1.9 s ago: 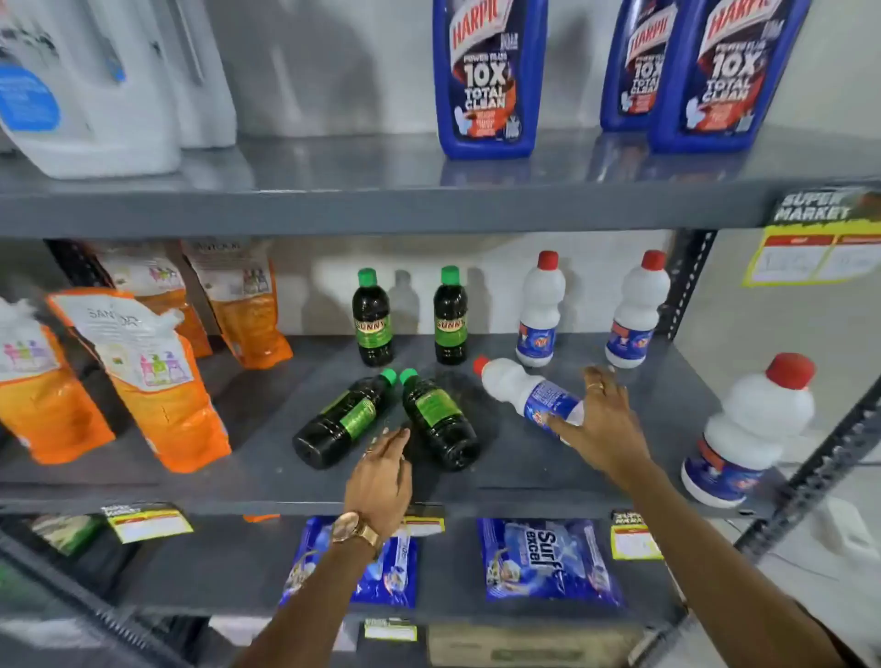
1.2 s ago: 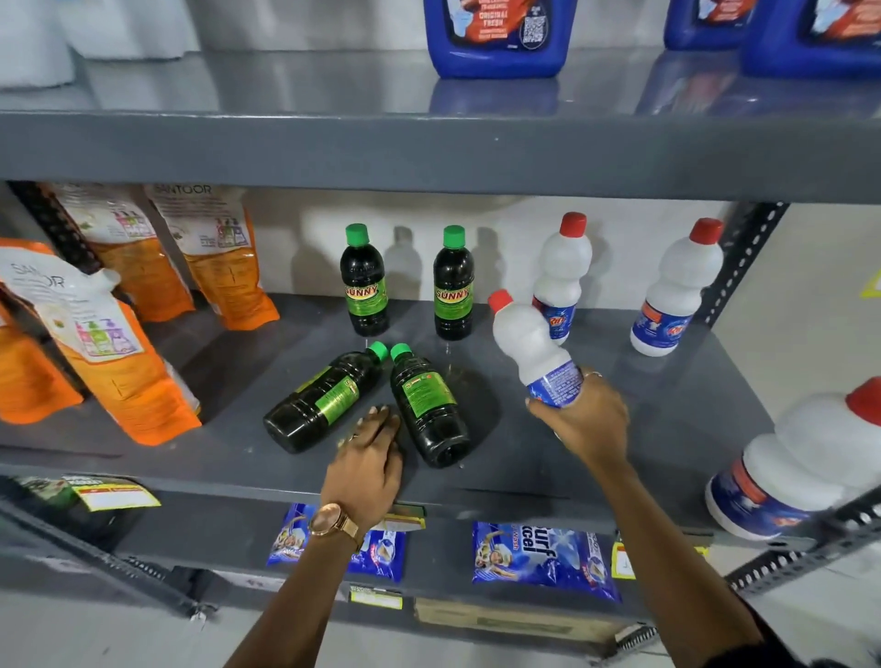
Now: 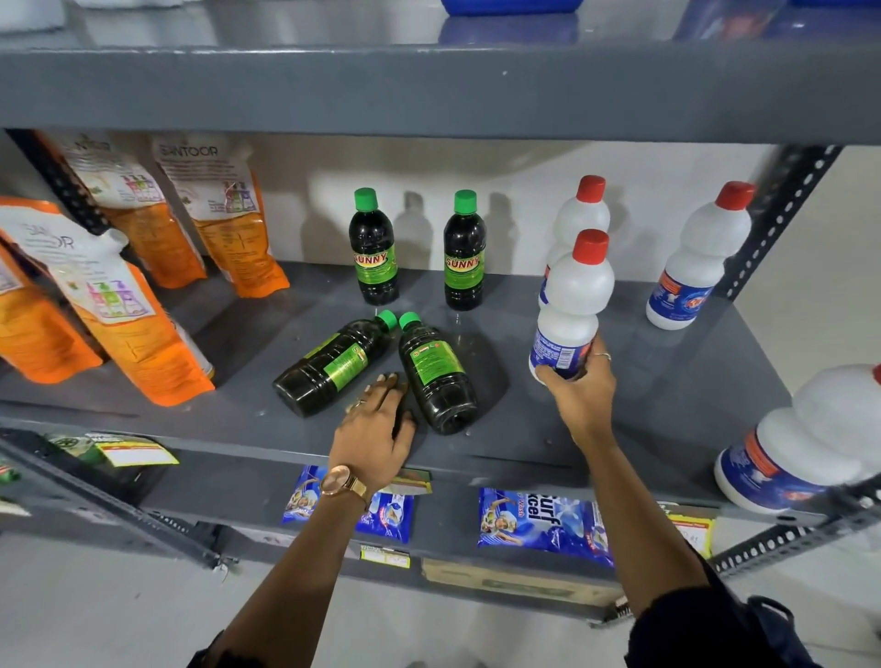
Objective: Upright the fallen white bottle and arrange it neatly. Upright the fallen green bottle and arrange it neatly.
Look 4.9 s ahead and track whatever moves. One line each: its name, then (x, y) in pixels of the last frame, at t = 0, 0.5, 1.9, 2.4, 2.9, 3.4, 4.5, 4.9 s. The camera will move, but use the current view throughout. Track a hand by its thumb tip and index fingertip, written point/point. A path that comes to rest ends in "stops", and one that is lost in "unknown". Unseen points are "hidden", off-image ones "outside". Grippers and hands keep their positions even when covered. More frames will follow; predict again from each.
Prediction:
white bottle with red cap: (570, 310) (576, 312) (604, 401) (610, 409) stops
dark bottle with green cap: (436, 372) (436, 372) (436, 372) (436, 372) (436, 372) (434, 350) (451, 330) (449, 338)
left hand: (411, 416)/(402, 389) (409, 419)/(401, 390) (409, 418)/(402, 389) (408, 417)/(404, 389) (276, 404)/(290, 369) (274, 397)/(282, 366) (274, 398)/(282, 357) (272, 399)/(281, 358)
right hand: (534, 367)/(573, 333) (536, 370)/(578, 344) (550, 469)/(594, 432) (552, 474)/(625, 428) (415, 439)/(447, 420) (408, 373)/(456, 365) (409, 364)/(463, 345) (410, 384)/(456, 360)

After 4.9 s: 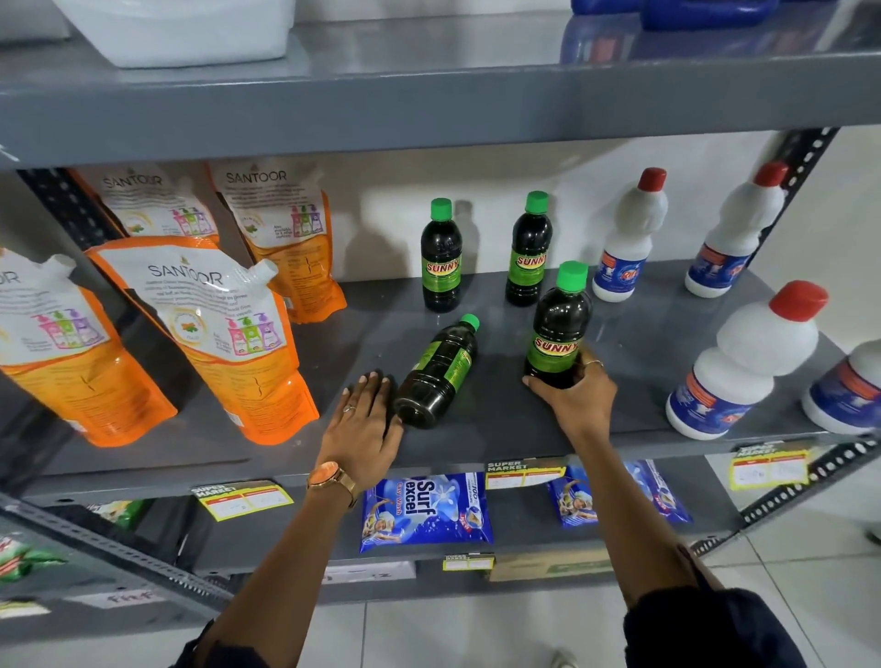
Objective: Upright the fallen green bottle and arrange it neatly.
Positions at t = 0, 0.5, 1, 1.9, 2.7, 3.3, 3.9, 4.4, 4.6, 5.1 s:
dark bottle with green cap: (557, 329) (586, 377) (590, 386) (591, 385) (591, 385) (591, 385) (591, 385) (591, 385) (591, 385) (574, 384)
dark bottle with green cap: (436, 372) (436, 372) (436, 372) (438, 371) (471, 326) (457, 329) (452, 353) (452, 394) stops
left hand: (399, 415)/(385, 375) (399, 418)/(383, 376) (399, 417)/(385, 377) (401, 415)/(386, 378) (396, 411)/(384, 374) (397, 410)/(383, 371) (394, 410)/(382, 372) (398, 435)/(390, 387) (449, 471)/(408, 394) (474, 463)/(439, 407)
right hand: (526, 379)/(560, 350) (547, 433)/(583, 394) (550, 439)/(587, 401) (417, 344)/(458, 385) (448, 370)/(487, 322) (429, 379)/(477, 333) (435, 412)/(458, 372) (445, 482)/(483, 411) (548, 477)/(607, 441) (543, 451)/(571, 399)

